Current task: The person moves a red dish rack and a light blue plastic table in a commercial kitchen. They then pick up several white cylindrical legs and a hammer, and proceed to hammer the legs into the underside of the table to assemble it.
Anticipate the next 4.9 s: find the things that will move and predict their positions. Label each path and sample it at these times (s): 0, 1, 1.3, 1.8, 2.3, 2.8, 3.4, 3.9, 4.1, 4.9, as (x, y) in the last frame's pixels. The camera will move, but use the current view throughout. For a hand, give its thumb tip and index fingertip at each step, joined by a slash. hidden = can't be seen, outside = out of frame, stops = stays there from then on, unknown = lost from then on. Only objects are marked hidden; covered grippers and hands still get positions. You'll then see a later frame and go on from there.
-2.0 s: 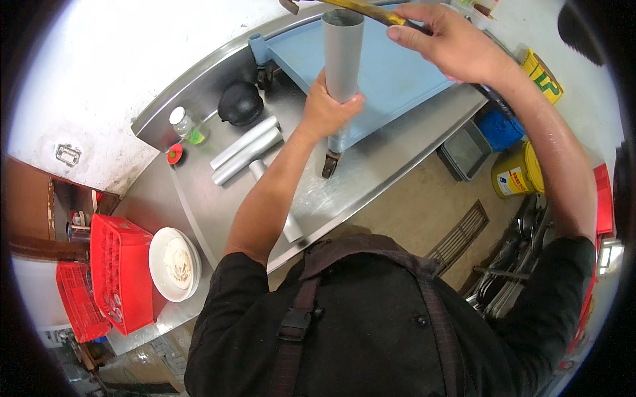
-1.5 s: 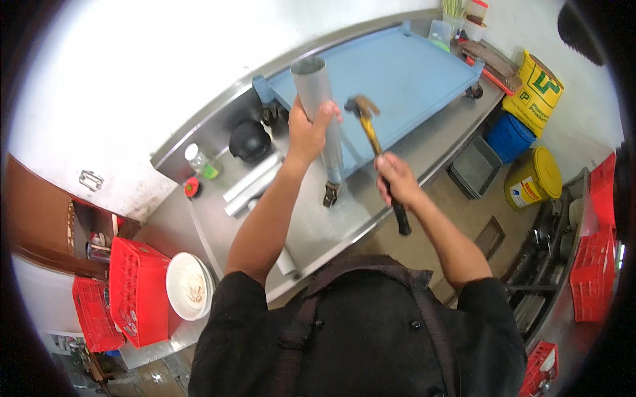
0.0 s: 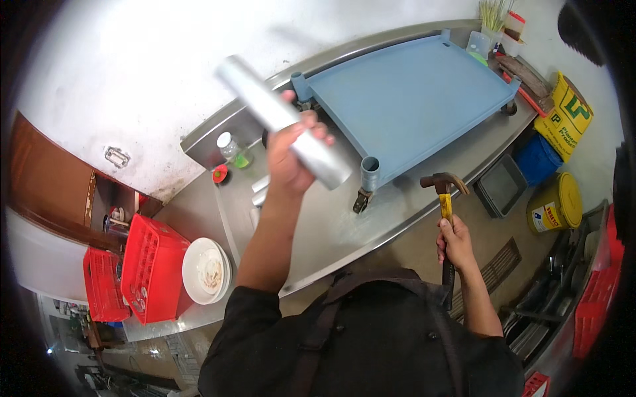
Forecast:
claw hammer with yellow and black handle: (446, 216) (440, 232) (434, 229) (445, 232) (447, 206) (401, 39) (386, 54) (453, 58) (478, 130) (446, 189)
silver-white cylindrical leg: (285, 124) (376, 127) (375, 126) (396, 121) (392, 120) (376, 106) (382, 99) (403, 100) (402, 110) (370, 118)
left hand: (297, 125)/(290, 91) (383, 150)/(375, 131) (386, 147)/(377, 134) (375, 143)/(365, 124) (371, 139)/(355, 126) (387, 88)/(364, 76) (385, 90)/(361, 80) (366, 105)/(341, 97) (370, 140)/(350, 131) (368, 168)/(348, 163)
right hand: (443, 220)/(441, 228) (437, 238)/(436, 246) (430, 240)/(430, 244) (440, 245)/(444, 241) (457, 218)/(453, 202) (431, 53)/(426, 46) (411, 59)/(415, 54) (456, 55)/(439, 63) (485, 145)/(479, 148) (455, 195)/(451, 186)

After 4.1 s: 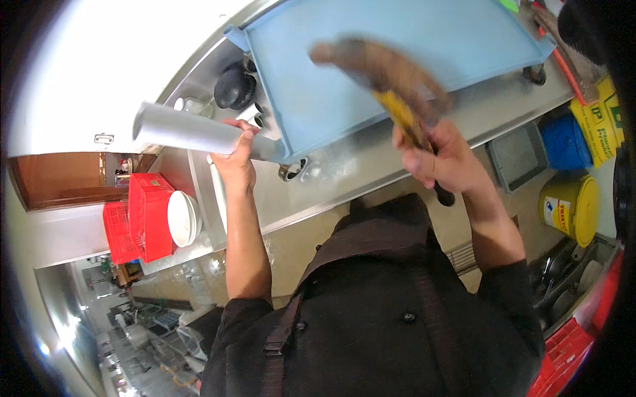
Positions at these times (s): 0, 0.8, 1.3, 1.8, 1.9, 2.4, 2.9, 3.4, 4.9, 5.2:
claw hammer with yellow and black handle: (407, 124) (406, 165) (397, 152) (401, 147) (400, 148) (406, 152) (404, 151) (402, 150) outside outside
silver-white cylindrical leg: (219, 194) (219, 194) (222, 188) (208, 188) (202, 182) (164, 35) outside (209, 5) (197, 8) (197, 10)
left hand: (250, 129)/(232, 120) (280, 145)/(264, 136) (230, 199)/(214, 199) (202, 182)/(215, 177) (197, 173)/(211, 168) (183, 28)/(177, 28) (232, 3)/outside (225, 6)/(215, 4) outside outside
right hand: (404, 160)/(407, 153) (414, 176)/(415, 162) (404, 164)/(409, 150) (407, 160)/(413, 147) (407, 161)/(415, 149) (404, 162)/(416, 148) (412, 156)/(420, 152) (394, 157)/(410, 148) outside outside

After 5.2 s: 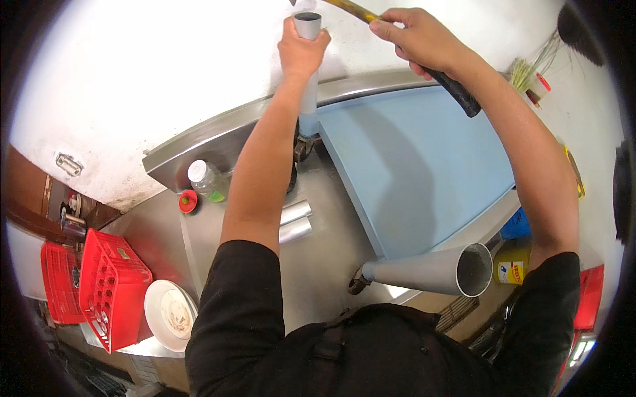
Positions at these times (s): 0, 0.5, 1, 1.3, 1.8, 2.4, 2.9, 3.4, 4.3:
claw hammer with yellow and black handle: (383, 25) (396, 118) (354, 139) (404, 125) (429, 159) (396, 114) (382, 27) (377, 51) (507, 251)
silver-white cylindrical leg: (308, 62) (311, 60) (319, 54) outside (297, 62) (303, 71) (310, 74) (308, 81) (307, 85)
silver-white cylindrical leg: (294, 230) (294, 230) (294, 230) (294, 230) (294, 230) (294, 230) (294, 230) (294, 230) (272, 242)
left hand: (326, 32)/(302, 19) (324, 45)/(313, 42) (335, 36)/(320, 33) outside (320, 86)/(286, 58) (321, 97)/(302, 77) (323, 102)/(303, 76) (322, 102)/(303, 80) (293, 242)/(284, 218)
right hand: (376, 28)/(383, 35) (403, 117)/(391, 130) (354, 130)/(348, 144) (413, 129)/(393, 136) (438, 163)/(420, 169) (397, 133)/(397, 126) (383, 42)/(388, 39) (382, 57)/(387, 56) (498, 282)/(493, 255)

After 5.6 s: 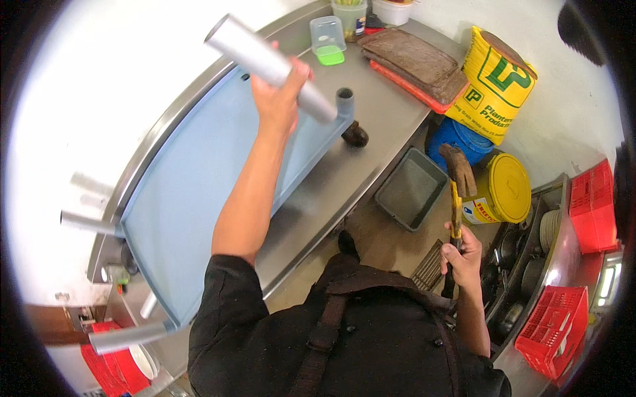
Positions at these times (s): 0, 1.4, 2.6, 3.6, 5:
claw hammer with yellow and black handle: (456, 223) outside hidden (346, 335) (480, 209)
silver-white cylindrical leg: (273, 67) (345, 43) (349, 55) stops
silver-white cylindrical leg: (149, 305) (149, 305) (149, 305) (179, 367) (219, 28)
left hand: (308, 70)/(275, 47) (359, 63)/(344, 51) (310, 313)/(305, 299) (189, 367)/(192, 355) (228, 21)/(212, 24)
right hand: (444, 246)/(447, 225) (428, 16)/outside (412, 239)/(417, 243) (345, 348)/(353, 350) (471, 215)/(471, 222)

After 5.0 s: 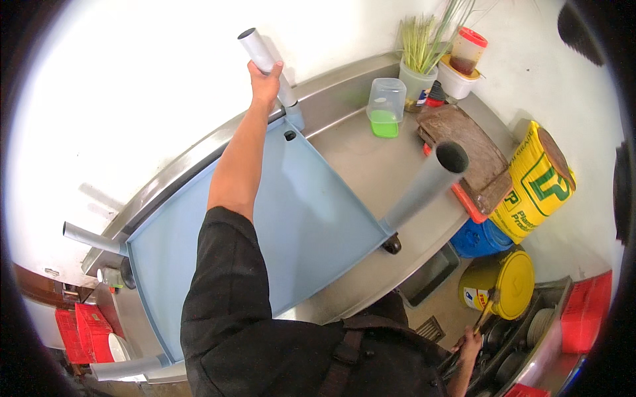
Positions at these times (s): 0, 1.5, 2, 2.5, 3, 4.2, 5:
claw hammer with yellow and black handle: (479, 324) (336, 6) (334, 33) (363, 116) (345, 142) (409, 114) (340, 3)
silver-white cylindrical leg: (270, 67) (286, 70) (285, 73) (286, 72) (287, 68) (285, 70) (293, 72)
left hand: (283, 62)/(262, 57) (300, 72)/(280, 60) (301, 74)/(282, 62) (301, 70)/(293, 66) (302, 66)/(295, 63) (309, 82)/(290, 71) (312, 89)/(294, 76)
right hand: (469, 327)/(467, 332) (322, 17)/(337, 20) (325, 35)/(342, 33) (360, 122)/(372, 132) (345, 148)/(359, 154) (406, 124)/(406, 126) (335, 14)/(341, 11)

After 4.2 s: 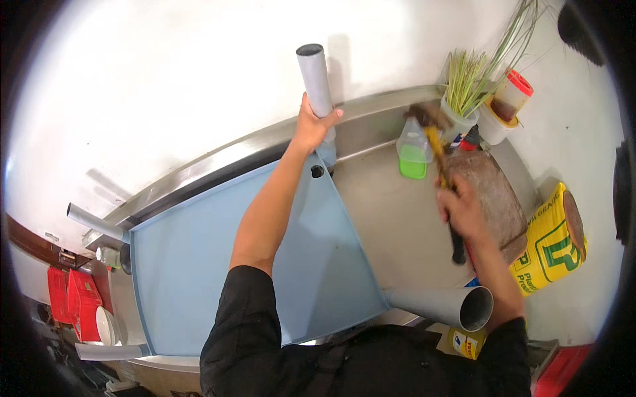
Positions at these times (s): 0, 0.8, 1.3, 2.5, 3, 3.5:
claw hammer with yellow and black handle: (443, 174) (394, 32) (403, 36) hidden (371, 381) hidden
silver-white cylindrical leg: (109, 351) (109, 351) (109, 351) (109, 351) (109, 351) (108, 339)
left hand: (343, 111)/(325, 94) (345, 119)/(327, 100) (344, 120)/(327, 101) (291, 303)/(286, 280) (172, 379)/(157, 368) (111, 338)/(94, 327)
right hand: (438, 185)/(437, 185) (386, 46)/(393, 42) (387, 49)/(392, 42) (470, 323)/(472, 320) (365, 396)/(362, 383) unknown

